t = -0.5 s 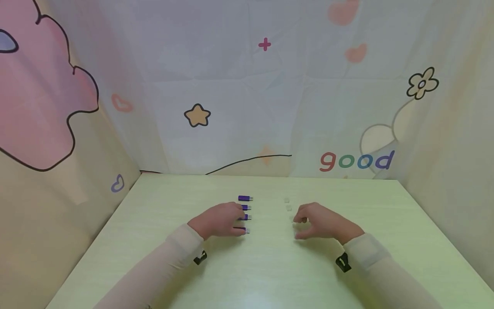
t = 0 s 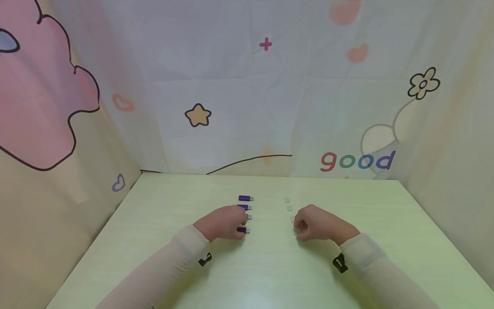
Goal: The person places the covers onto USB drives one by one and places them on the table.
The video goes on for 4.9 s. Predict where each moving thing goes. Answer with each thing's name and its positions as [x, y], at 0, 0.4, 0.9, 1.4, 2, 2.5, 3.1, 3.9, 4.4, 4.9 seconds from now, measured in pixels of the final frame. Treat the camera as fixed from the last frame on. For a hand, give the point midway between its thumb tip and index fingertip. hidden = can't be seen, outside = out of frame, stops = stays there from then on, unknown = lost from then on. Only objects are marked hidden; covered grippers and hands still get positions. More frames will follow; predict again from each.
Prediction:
purple USB drive: [242, 230] [243, 230] [242, 230] [242, 230] [246, 228] [249, 225] [254, 222] [258, 220] stops
clear USB cap: [297, 232] [297, 232] [295, 233] [294, 234] [293, 232] [290, 228] [283, 224] [277, 222] [273, 222] [273, 222]
left hand: [243, 228] [242, 228] [242, 228] [242, 228] [245, 225] [248, 224] [253, 222] [258, 220] stops
right hand: [296, 231] [296, 230] [294, 231] [295, 231] [294, 228] [291, 225] [282, 224] [275, 221] stops

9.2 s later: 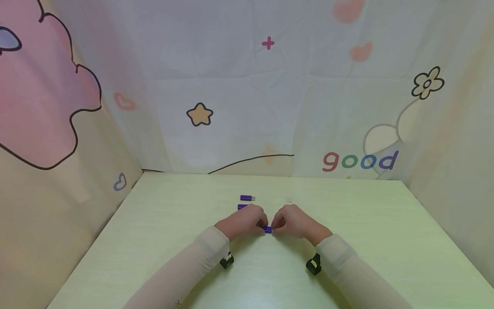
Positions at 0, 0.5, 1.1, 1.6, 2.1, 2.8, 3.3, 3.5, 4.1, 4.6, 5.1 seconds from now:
left hand: [266, 228] [266, 228] [266, 222] [254, 213] [246, 212] [246, 214] [245, 215] [245, 215] [244, 216] [246, 215] [250, 214]
right hand: [272, 227] [272, 227] [272, 225] [283, 213] [293, 213] [291, 215] [292, 217] [291, 218] [292, 217] [293, 215] [287, 214]

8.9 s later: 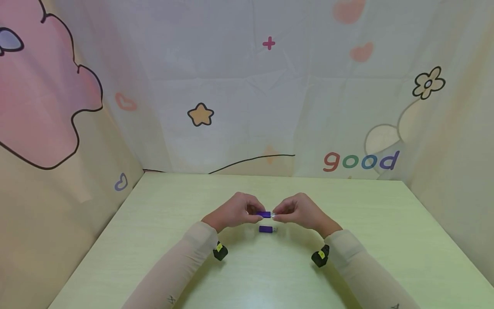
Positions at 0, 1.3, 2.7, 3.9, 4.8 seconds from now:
left hand: [264, 214] [265, 212] [267, 218] [265, 217] [254, 203]
right hand: [273, 214] [271, 212] [273, 218] [274, 218] [286, 208]

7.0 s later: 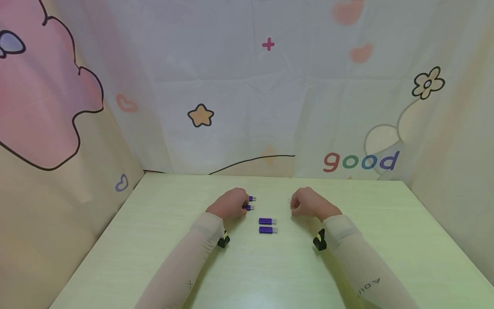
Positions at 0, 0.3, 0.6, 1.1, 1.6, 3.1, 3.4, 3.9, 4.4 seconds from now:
purple USB drive: [247, 208] [247, 208] [247, 208] [247, 209] [246, 208] [262, 215] stops
clear USB cap: [293, 209] [293, 209] [292, 210] [292, 211] [290, 210] [278, 213] [277, 214] [274, 214] [273, 214]
left hand: [247, 207] [247, 208] [246, 208] [246, 208] [246, 208] [262, 213] stops
right hand: [290, 208] [290, 210] [290, 210] [291, 209] [289, 209] [278, 212] [276, 213] stops

